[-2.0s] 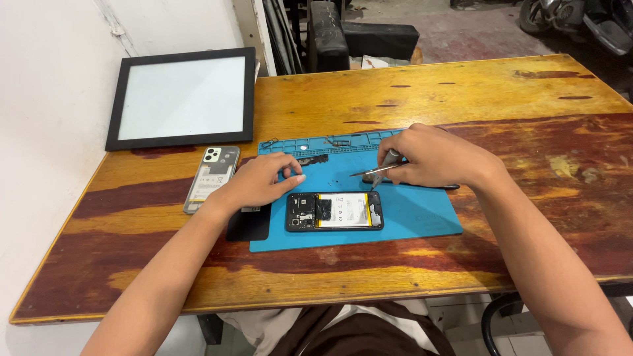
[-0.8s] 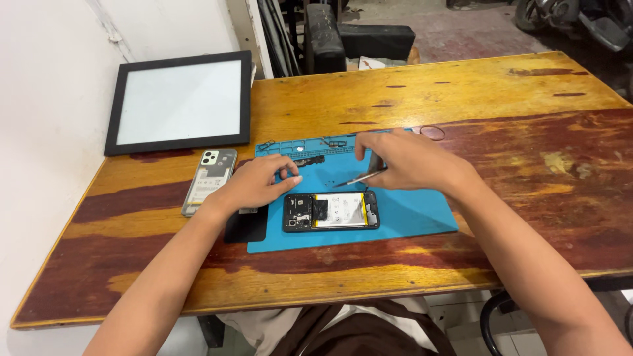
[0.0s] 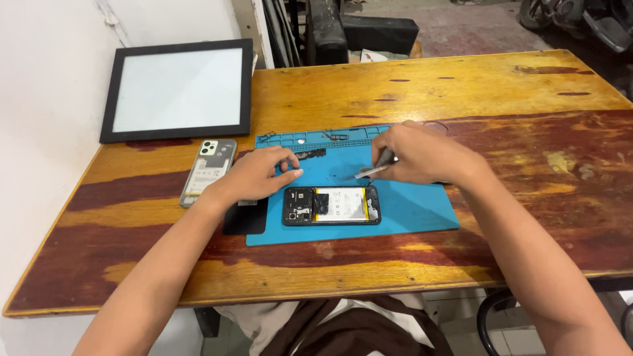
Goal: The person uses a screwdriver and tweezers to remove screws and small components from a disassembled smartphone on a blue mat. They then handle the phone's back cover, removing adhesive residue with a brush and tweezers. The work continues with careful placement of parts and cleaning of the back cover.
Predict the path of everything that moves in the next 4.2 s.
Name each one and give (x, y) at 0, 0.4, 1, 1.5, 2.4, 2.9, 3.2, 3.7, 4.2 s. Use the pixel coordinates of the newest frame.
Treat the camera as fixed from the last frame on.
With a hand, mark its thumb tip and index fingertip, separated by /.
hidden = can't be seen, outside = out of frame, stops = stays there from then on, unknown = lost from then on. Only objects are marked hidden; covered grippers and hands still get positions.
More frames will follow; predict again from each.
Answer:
long metal tweezers: (374, 171) (363, 166) (362, 171) (361, 166) (362, 172) (362, 169) (356, 173) (360, 157) (361, 178)
left hand: (299, 176)/(295, 171) (300, 177)/(295, 171) (299, 177)/(294, 171) (303, 174)/(302, 168) (323, 162)/(315, 164) (322, 155)/(320, 163) (320, 154)/(321, 166) (325, 162)/(323, 170) (325, 159)/(323, 173)
right hand: (370, 179)/(379, 166) (369, 178)/(393, 166) (370, 180)/(380, 167) (371, 178)/(381, 160) (369, 179)/(383, 167) (366, 173)/(392, 160) (365, 176)/(391, 163) (371, 177)/(385, 158) (372, 179)/(386, 166)

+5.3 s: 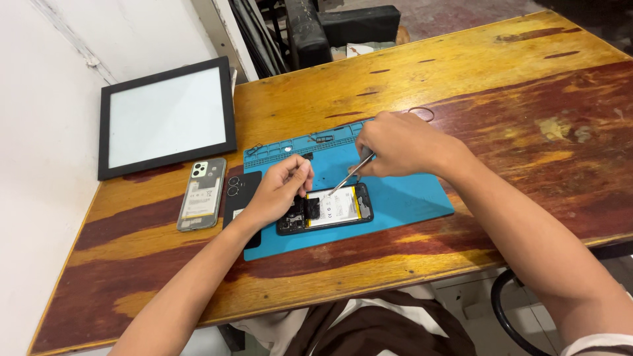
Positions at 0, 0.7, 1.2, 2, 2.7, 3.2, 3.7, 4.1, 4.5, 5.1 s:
small grey-handled screwdriver: (364, 155) (340, 152) (342, 150) (342, 151) (367, 148) (364, 172) (362, 176) (365, 186) stops
long metal tweezers: (351, 174) (328, 177) (329, 176) (328, 177) (351, 175) (349, 205) (349, 208) (354, 210) (350, 208) (357, 215)
left hand: (308, 166)/(309, 181) (305, 163)/(309, 179) (306, 164)/(309, 180) (307, 165)/(310, 178) (345, 206)/(346, 196) (361, 258)/(365, 218) (360, 258)/(363, 218) (357, 255)/(362, 208) (353, 249)/(357, 209) (352, 247)/(356, 211)
right hand: (359, 176)/(373, 162) (341, 165)/(334, 150) (331, 167)/(335, 151) (329, 171)/(338, 153) (350, 166)/(370, 155) (364, 194)/(369, 175) (362, 202)/(366, 182) (368, 211)/(372, 188) (358, 212)/(374, 184) (356, 214)/(362, 187)

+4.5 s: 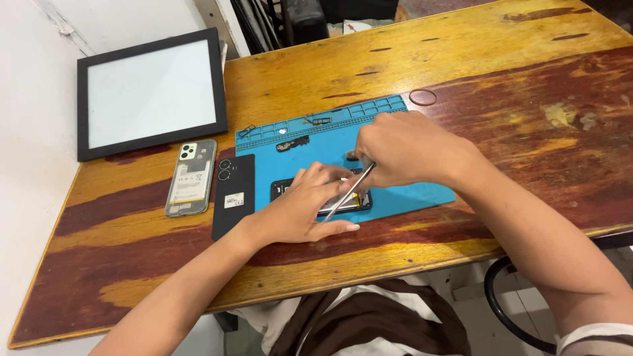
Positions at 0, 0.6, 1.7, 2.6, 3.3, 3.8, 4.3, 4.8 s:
long metal tweezers: (349, 193) (356, 201) (352, 187) (346, 199) (358, 199) (348, 189) (328, 175) (321, 174)
left hand: (352, 235)/(356, 194) (350, 233)/(355, 196) (339, 210)/(349, 183) (310, 171)/(309, 168) (313, 154)/(304, 158) (314, 157)/(310, 162) (316, 159)/(312, 166) (320, 163)/(315, 166)
right hand: (358, 197)/(374, 169) (356, 200)/(363, 172) (373, 193)/(365, 172) (364, 196)/(364, 167) (365, 197)/(355, 178) (349, 188)/(359, 173) (342, 167)/(372, 170) (340, 165)/(379, 165)

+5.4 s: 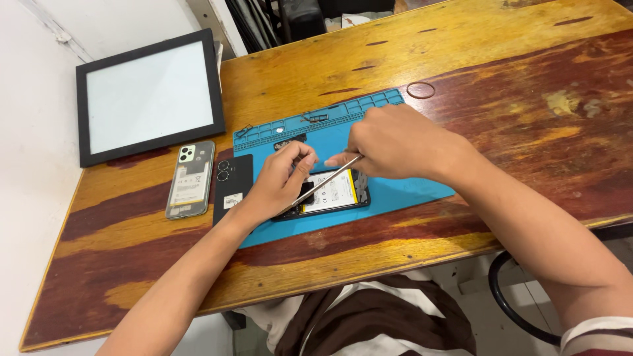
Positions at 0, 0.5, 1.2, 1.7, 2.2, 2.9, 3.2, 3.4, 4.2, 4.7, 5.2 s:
small grey-handled screwdriver: (361, 179) (346, 164) (323, 140) (322, 141) (323, 139) (349, 150) (363, 152) (363, 154) (360, 158) (357, 172) (355, 169)
long metal tweezers: (318, 186) (325, 170) (319, 174) (320, 174) (321, 173) (344, 167) (343, 170) (343, 172) (343, 174) (308, 175) (317, 168)
left hand: (314, 158)/(313, 161) (302, 147)/(306, 163) (299, 147)/(301, 161) (298, 146)/(300, 162) (299, 147)/(302, 162) (319, 169)/(321, 159) (340, 216)/(339, 176) (341, 220)/(340, 178) stops
right hand: (334, 168)/(373, 163) (330, 139)/(369, 140) (319, 122)/(352, 124) (319, 124)/(352, 124) (320, 122)/(353, 123) (347, 120)/(367, 127) (360, 133)/(364, 129) (357, 138)/(363, 133) (355, 147)/(359, 139) (321, 149)/(346, 150) (318, 145)/(340, 151)

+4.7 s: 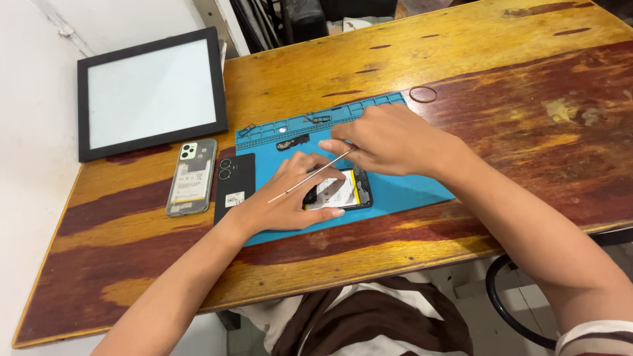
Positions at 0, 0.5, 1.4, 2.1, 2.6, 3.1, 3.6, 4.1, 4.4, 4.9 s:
small grey-handled screwdriver: (360, 173) (358, 170) (356, 171) hidden hidden hidden (336, 136) stops
long metal tweezers: (312, 175) (320, 168) (325, 179) (310, 169) (314, 169) (308, 171) (328, 162) (331, 172) stops
left hand: (339, 219)/(343, 180) (338, 220)/(340, 183) (339, 219)/(342, 180) (312, 167)/(312, 160) (317, 163)/(311, 161) (307, 139)/(310, 151) (297, 135)/(302, 155) (305, 139)/(305, 163) stops
right hand: (325, 149)/(349, 151) (322, 145)/(344, 152) (319, 147)/(337, 144) (318, 145)/(342, 145) (318, 141)/(339, 142) (317, 141)/(342, 143) (334, 106)/(340, 116) (332, 111)/(334, 120) stops

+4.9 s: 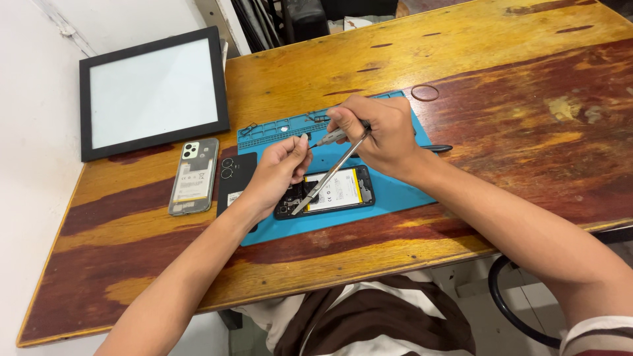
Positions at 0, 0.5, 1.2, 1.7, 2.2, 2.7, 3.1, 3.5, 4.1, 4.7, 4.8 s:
small grey-handled screwdriver: (333, 136) (331, 139) (332, 138) (333, 137) (359, 161) (356, 164) (356, 169) (356, 171) hidden hidden hidden
long metal tweezers: (330, 172) (329, 177) (331, 178) (332, 175) (332, 168) (324, 164) (325, 175) (336, 182) (317, 176) (356, 200) (340, 191)
left hand: (305, 137)/(307, 162) (304, 137)/(307, 160) (305, 138)/(307, 160) (293, 135)/(310, 145) (331, 220)/(331, 169) (331, 223)/(326, 174) (331, 223)/(328, 172) (320, 183)/(313, 159) (324, 164)/(320, 156) (324, 162)/(319, 162) (323, 161)/(316, 162)
right hand: (330, 111)/(332, 119) (328, 114)/(333, 123) (328, 112)/(335, 123) (330, 110)/(335, 121) (322, 123)/(355, 141) (318, 130)/(350, 148) (317, 139)/(348, 153) (320, 150)/(347, 153) (318, 157)/(345, 160) (337, 165)/(351, 156) (335, 155)/(366, 152)

